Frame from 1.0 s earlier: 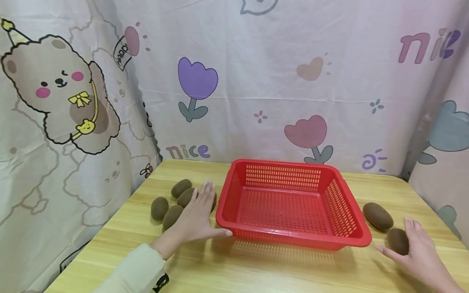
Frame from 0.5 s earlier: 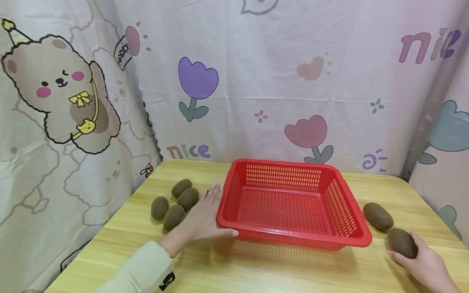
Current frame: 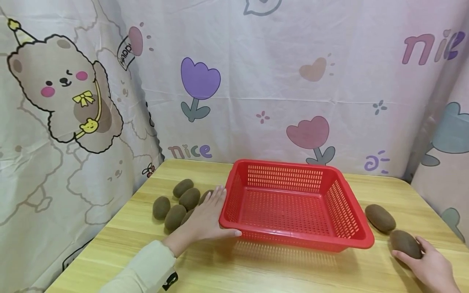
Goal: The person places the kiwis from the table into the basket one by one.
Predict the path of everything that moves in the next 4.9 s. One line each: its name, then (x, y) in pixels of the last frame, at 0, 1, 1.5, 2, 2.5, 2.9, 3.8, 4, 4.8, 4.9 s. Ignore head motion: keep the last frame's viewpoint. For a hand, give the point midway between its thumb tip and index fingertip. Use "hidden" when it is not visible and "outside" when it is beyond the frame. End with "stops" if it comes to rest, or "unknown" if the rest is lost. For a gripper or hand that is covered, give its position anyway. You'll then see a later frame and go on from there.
brown kiwi: (405, 244) (407, 220) (393, 203) (369, 194) (338, 192) (320, 199) (304, 224) (304, 225) stops
right hand: (407, 248) (411, 221) (395, 203) (368, 195) (337, 194) (317, 202) (301, 229) (301, 224) (326, 196) (330, 195)

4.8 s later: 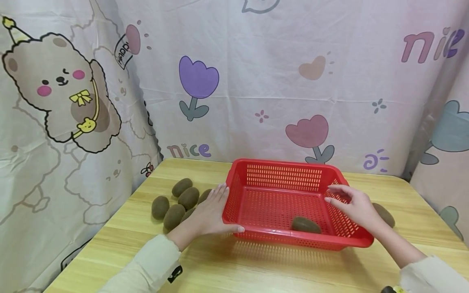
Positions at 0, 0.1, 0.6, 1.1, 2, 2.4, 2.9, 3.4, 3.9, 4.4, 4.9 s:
brown kiwi: (385, 215) (385, 215) (385, 215) (385, 215) (379, 217) (379, 217) (380, 215) (381, 207) (381, 196) (378, 189) (360, 182)
right hand: (325, 195) (329, 194) (351, 189) (375, 198) (385, 215) (385, 216) (385, 214) (387, 207) (387, 198) (383, 191) (363, 184)

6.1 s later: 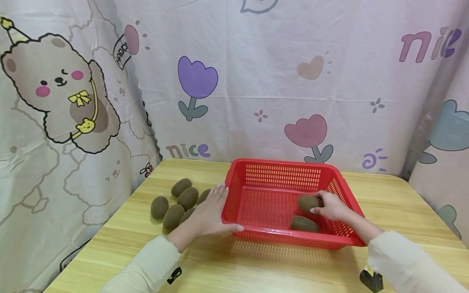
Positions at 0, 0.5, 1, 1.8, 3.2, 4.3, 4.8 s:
brown kiwi: (188, 214) (188, 214) (188, 214) hidden (194, 220) (198, 217) (197, 204)
right hand: (310, 207) (308, 201) (317, 189) (341, 203) (349, 216) stops

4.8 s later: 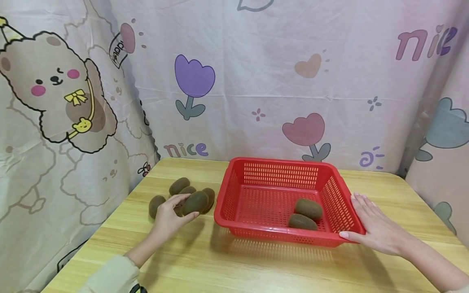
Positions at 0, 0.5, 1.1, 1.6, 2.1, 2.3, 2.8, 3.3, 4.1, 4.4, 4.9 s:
brown kiwi: (195, 203) (200, 195) (218, 189) (237, 192) (255, 202) (260, 208) (258, 215) (252, 220) stops
left hand: (188, 206) (194, 198) (213, 191) (233, 194) (253, 204) (258, 211) (254, 217) (256, 197) (218, 179) (206, 183) (199, 195)

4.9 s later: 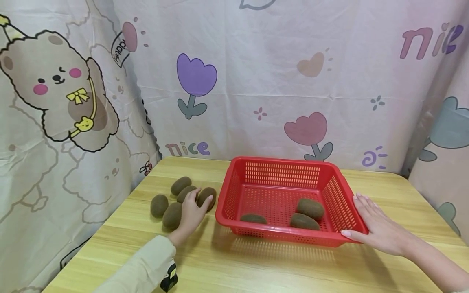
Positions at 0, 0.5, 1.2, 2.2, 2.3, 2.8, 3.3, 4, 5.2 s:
brown kiwi: (207, 199) (207, 197) (208, 197) (208, 191) (208, 189) (210, 177) (218, 173) (241, 184) (254, 206)
left hand: (200, 194) (201, 198) (201, 199) (201, 193) (201, 191) (203, 179) (213, 174) (236, 185) (249, 195)

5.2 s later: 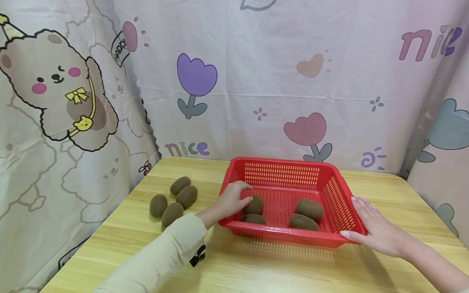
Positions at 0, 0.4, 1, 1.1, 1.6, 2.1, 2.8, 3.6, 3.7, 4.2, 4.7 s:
brown kiwi: (172, 214) (172, 214) (172, 214) (172, 214) (172, 214) (172, 214) (176, 213) (175, 216) (175, 216) (177, 216) (185, 215)
left hand: (249, 195) (239, 189) (219, 188) (215, 189) (200, 198) (186, 208) (171, 214) (166, 219) (166, 218) (169, 218) (177, 216)

